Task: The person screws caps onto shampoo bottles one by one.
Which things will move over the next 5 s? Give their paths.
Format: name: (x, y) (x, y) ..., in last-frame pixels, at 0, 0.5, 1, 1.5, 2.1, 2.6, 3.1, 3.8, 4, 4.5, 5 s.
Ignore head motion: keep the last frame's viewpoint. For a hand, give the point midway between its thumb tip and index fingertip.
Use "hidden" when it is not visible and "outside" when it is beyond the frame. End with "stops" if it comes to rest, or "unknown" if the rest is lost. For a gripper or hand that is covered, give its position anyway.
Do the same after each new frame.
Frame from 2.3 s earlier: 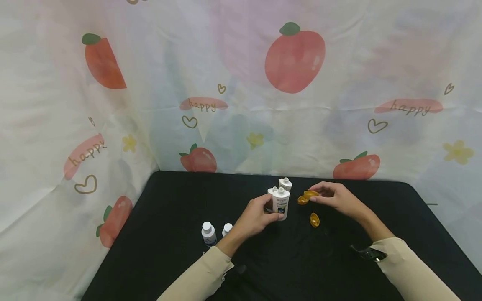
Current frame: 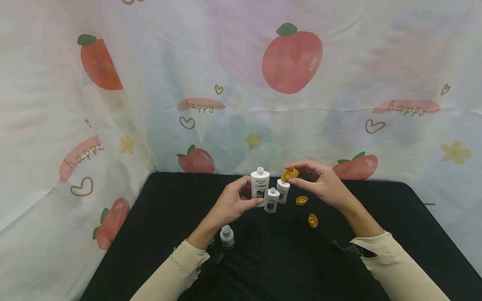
yellow oval bottle cap: (290, 175) (284, 172) (275, 171) (270, 173) (269, 175) (268, 178) stops
right hand: (298, 176) (290, 175) (285, 174) (279, 174) (277, 177) (276, 180) (279, 176) (275, 173) (275, 175) (279, 177) (281, 178)

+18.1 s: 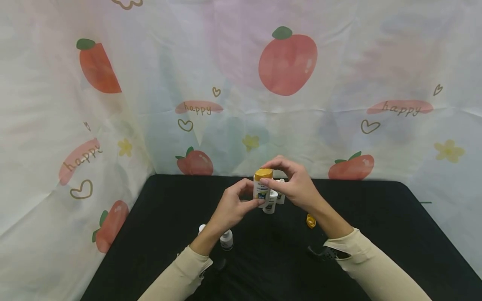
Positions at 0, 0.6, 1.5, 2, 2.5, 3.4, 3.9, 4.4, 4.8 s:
white shampoo bottle: (261, 191) (261, 190) (262, 191) (261, 190) (261, 190) (259, 195) (257, 199) (255, 206) (252, 211)
yellow oval bottle cap: (264, 174) (263, 173) (264, 174) (263, 172) (264, 173) (260, 178) (257, 184) (255, 192) (252, 198)
left hand: (271, 195) (269, 194) (271, 197) (270, 193) (270, 194) (269, 198) (267, 200) (265, 206) (263, 211)
right hand: (271, 176) (271, 175) (271, 177) (270, 173) (270, 173) (269, 179) (266, 185) (264, 193) (262, 198)

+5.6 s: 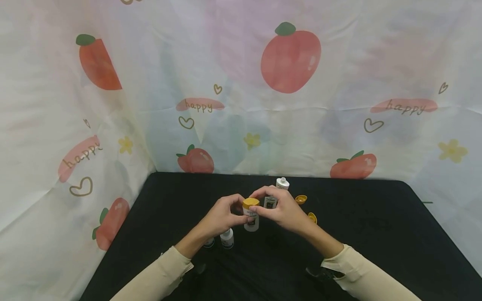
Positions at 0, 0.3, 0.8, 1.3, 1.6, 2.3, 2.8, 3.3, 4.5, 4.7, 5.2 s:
white shampoo bottle: (251, 217) (250, 220) (249, 222) (248, 228) (247, 231) (248, 235) stops
yellow oval bottle cap: (251, 203) (250, 207) (249, 208) (248, 216) (247, 220) (248, 223) stops
left hand: (260, 214) (258, 217) (258, 216) (256, 222) (255, 226) (255, 230) (260, 219) (266, 204) (273, 186) (275, 187) (280, 192)
right hand: (260, 204) (259, 207) (259, 209) (257, 216) (257, 219) (258, 223) (265, 221) (286, 215) (314, 213) (316, 215) (318, 220)

